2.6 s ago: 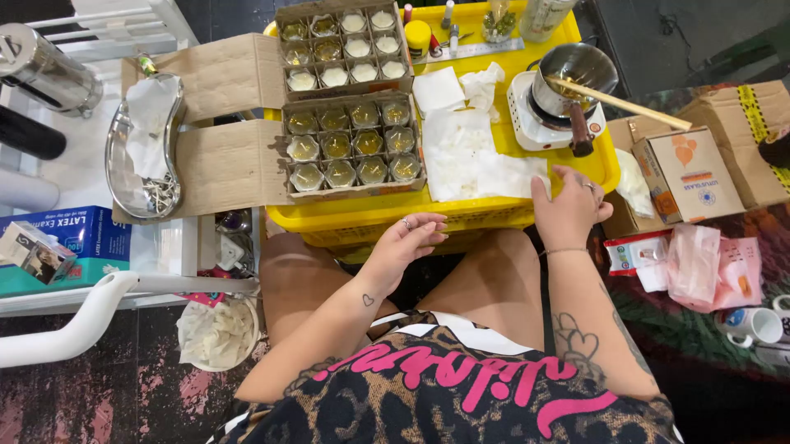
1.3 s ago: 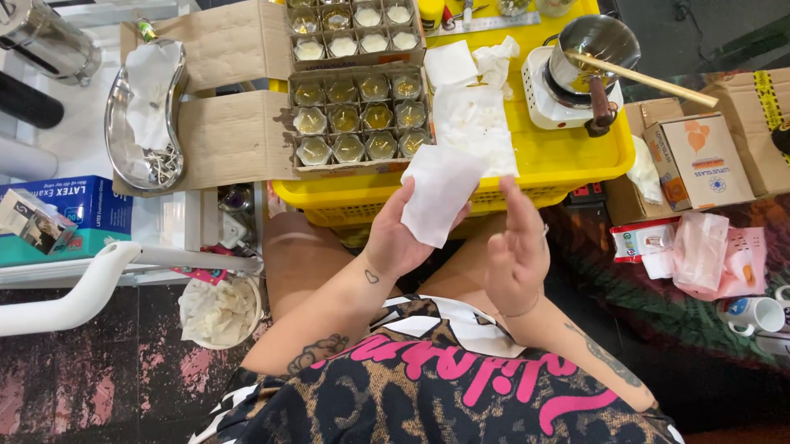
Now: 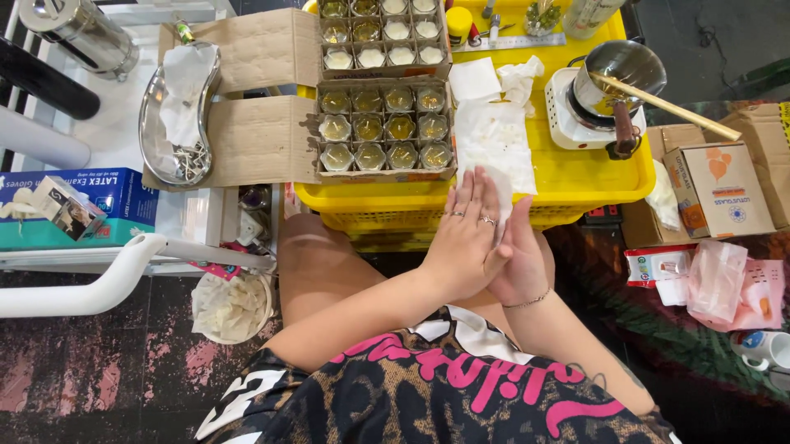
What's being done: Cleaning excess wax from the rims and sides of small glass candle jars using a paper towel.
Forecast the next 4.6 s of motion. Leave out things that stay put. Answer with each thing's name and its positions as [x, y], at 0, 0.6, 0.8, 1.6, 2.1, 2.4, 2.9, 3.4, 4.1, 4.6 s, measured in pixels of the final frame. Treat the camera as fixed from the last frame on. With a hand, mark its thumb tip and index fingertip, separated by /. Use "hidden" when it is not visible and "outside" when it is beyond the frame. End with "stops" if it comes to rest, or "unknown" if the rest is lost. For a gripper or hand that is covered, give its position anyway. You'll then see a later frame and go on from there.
white paper towel: [496, 197] [490, 212] [505, 204] [510, 223] [522, 200] [493, 213] [510, 228] [506, 221] [523, 194] [488, 235]
left hand: [518, 249]/[487, 177] [485, 290]/[489, 226] [437, 244]/[432, 176] [470, 256]/[502, 240] [423, 234]/[485, 213] [397, 190]/[465, 175] [407, 211]/[492, 223] [466, 275]/[494, 209] [406, 163]/[464, 140] [520, 221]/[443, 143]
right hand: [533, 199]/[478, 174] [520, 199]/[484, 181] [542, 196]/[506, 171] [538, 192]/[527, 198] [572, 189]/[542, 168] [533, 194]/[490, 177] [534, 196]/[516, 206] [549, 203]/[515, 183] [554, 189]/[535, 158] [517, 216]/[482, 194]

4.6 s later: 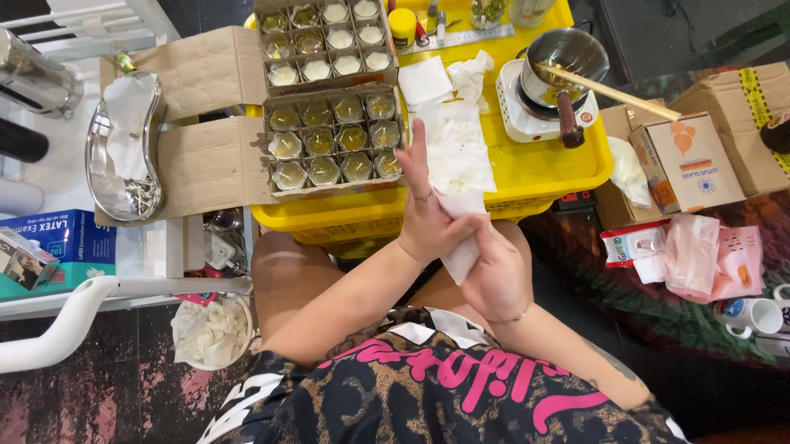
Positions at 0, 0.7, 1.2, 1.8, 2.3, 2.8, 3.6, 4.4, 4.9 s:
white paper towel: [462, 234] [470, 210] [442, 225] [453, 211] [447, 213] [431, 213] [451, 226] [470, 225] [474, 226]
left hand: [483, 222]/[394, 151] [446, 208]/[451, 197] [403, 196]/[423, 203] [418, 190]/[428, 182] [417, 191]/[422, 193] [398, 194]/[402, 196] [438, 211]/[444, 196] [435, 229]/[463, 212] [438, 237]/[459, 214]
right hand: [484, 215]/[448, 195] [497, 194]/[465, 176] [487, 202]/[470, 198] [471, 231]/[462, 226] [468, 239]/[459, 219] [462, 247]/[459, 248] [473, 224]/[456, 204] [501, 206]/[466, 178] [482, 234]/[473, 213]

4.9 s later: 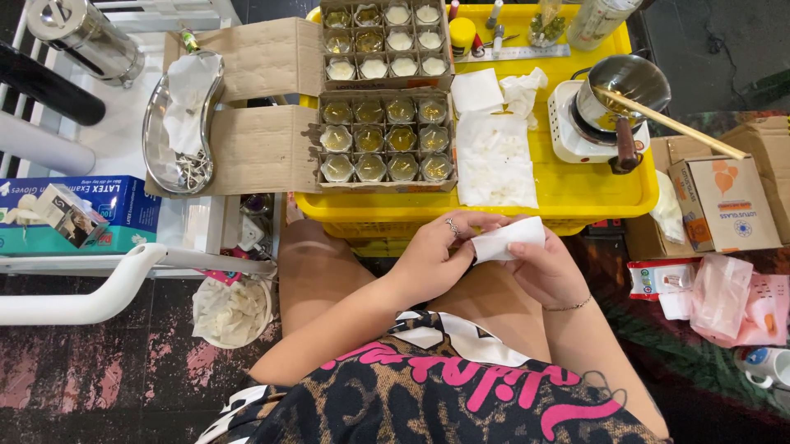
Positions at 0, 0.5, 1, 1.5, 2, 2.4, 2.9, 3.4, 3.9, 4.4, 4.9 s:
white paper towel: [507, 239] [481, 237] [396, 206] [299, 152] [314, 150] [312, 147] [301, 141] [420, 209] [518, 203] [547, 187] [544, 192]
left hand: [472, 246]/[497, 225] [475, 245]/[473, 233] [384, 207]/[378, 202] [290, 147]/[276, 134] [310, 138]/[295, 124] [309, 135]/[297, 123] [290, 122]/[281, 111] [412, 207]/[401, 183] [321, 158]/[318, 150] [321, 146]/[321, 139] [334, 157]/[329, 138]
right hand: [513, 249]/[506, 226] [483, 240]/[480, 218] [478, 221]/[466, 193] [517, 186]/[514, 174] [524, 189]/[524, 175] [522, 191]/[522, 177] [524, 190]/[524, 176] [489, 207]/[480, 192] [535, 198]/[530, 187] [565, 182]/[561, 174] [561, 184]/[558, 175]

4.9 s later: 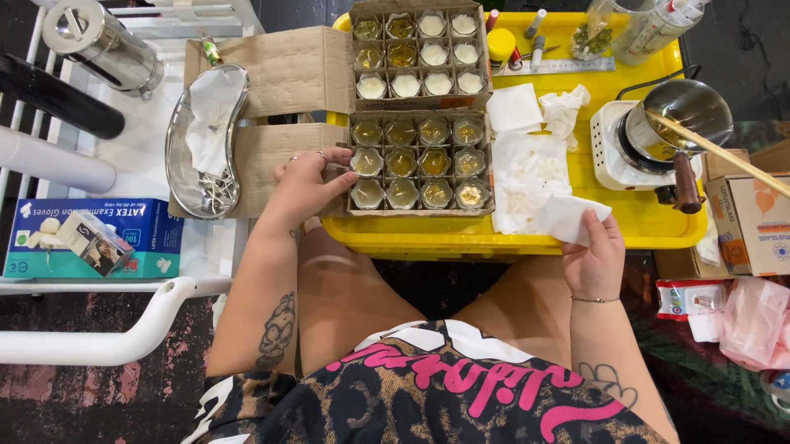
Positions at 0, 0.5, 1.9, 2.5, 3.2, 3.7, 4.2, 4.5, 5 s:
white paper towel: [573, 220] [567, 220] [565, 222] [562, 222] [559, 222] [520, 208] [464, 222] [466, 227] [483, 241]
small glass candle jar: [367, 162] [367, 162] [367, 162] [363, 159] [359, 155] [392, 181] [445, 222] [449, 228] [468, 233]
left hand: [353, 177]/[349, 156] [355, 174]/[347, 158] [359, 180]/[349, 159] [373, 169]/[330, 129] [367, 165]/[321, 122] [396, 175]/[369, 114] [436, 231]/[425, 162] [445, 240]/[439, 155] [467, 253]/[422, 156]
right hand: [593, 213]/[590, 203] [591, 214]/[587, 202] [588, 215]/[585, 203] [584, 216]/[582, 202] [580, 215]/[579, 201] [545, 208]/[542, 194] [472, 211]/[451, 192] [466, 218]/[444, 203] [487, 223]/[463, 210]

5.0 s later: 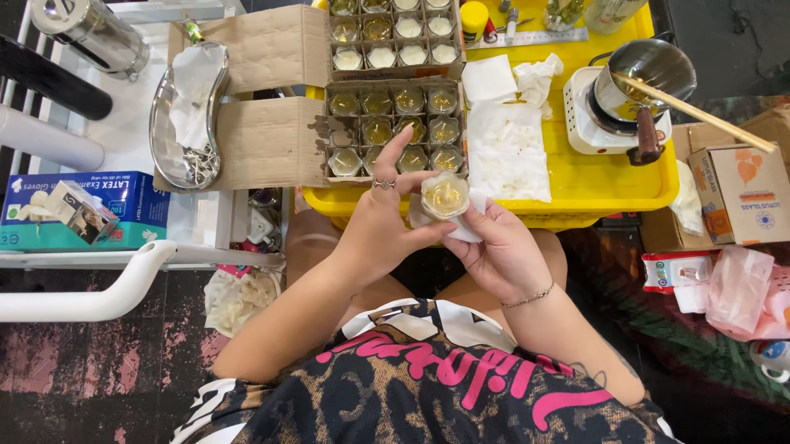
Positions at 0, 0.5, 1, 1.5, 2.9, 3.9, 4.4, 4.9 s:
white paper towel: [469, 218] [476, 221] [474, 217] [482, 214] [500, 191] [519, 186] [513, 192] [529, 186]
small glass candle jar: [444, 197] [439, 216] [446, 219] [443, 209] [461, 209] [470, 218] [471, 214] [469, 221]
left hand: [451, 227]/[404, 132] [452, 247]/[449, 193] [458, 240]/[444, 202] [456, 226]/[440, 193] [472, 240]/[450, 195] [467, 245]/[457, 193] [460, 240]/[460, 196] [457, 244]/[461, 201]
right hand: [471, 200]/[449, 189] [486, 208]/[460, 197] [488, 218]/[485, 180] [490, 222]/[499, 178] [519, 197]/[509, 158] [541, 196]/[549, 151] [536, 202]/[538, 157] [556, 190]/[543, 150]

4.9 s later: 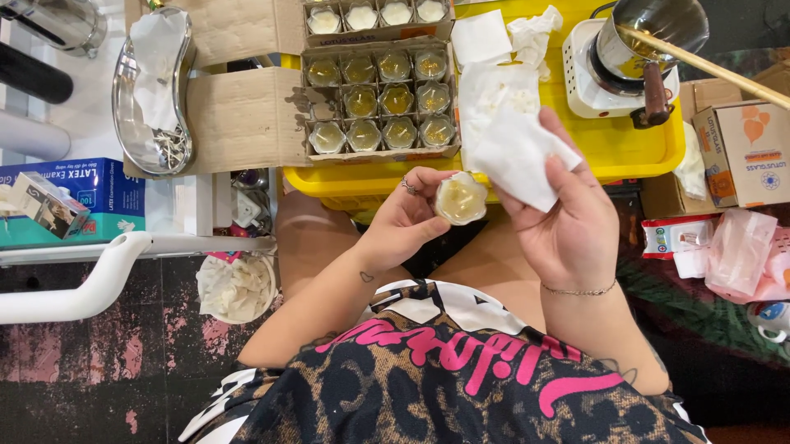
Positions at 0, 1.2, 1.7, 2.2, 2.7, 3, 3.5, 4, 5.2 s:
white paper towel: [523, 158] [496, 164] [499, 165] [505, 164] [494, 155] [498, 160] [505, 176] [522, 176] [515, 169]
small glass candle jar: [460, 199] [463, 204] [462, 204] [463, 210] [465, 210] [465, 212] [463, 211] [457, 208] [427, 191]
left hand: [448, 223]/[451, 177] [432, 201]/[462, 183] [431, 202]/[465, 186] [432, 205]/[467, 192] [434, 203]/[477, 205] [435, 202]/[479, 207] [432, 202]/[475, 202] [425, 199]/[465, 198] [397, 192]/[438, 173]
right hand: [552, 161]/[538, 116] [524, 172]/[523, 119] [530, 172]/[528, 120] [532, 169]/[533, 117] [522, 161]/[533, 102] [522, 168]/[537, 110] [536, 172]/[552, 110] [550, 171]/[550, 127] [557, 173]/[526, 151]

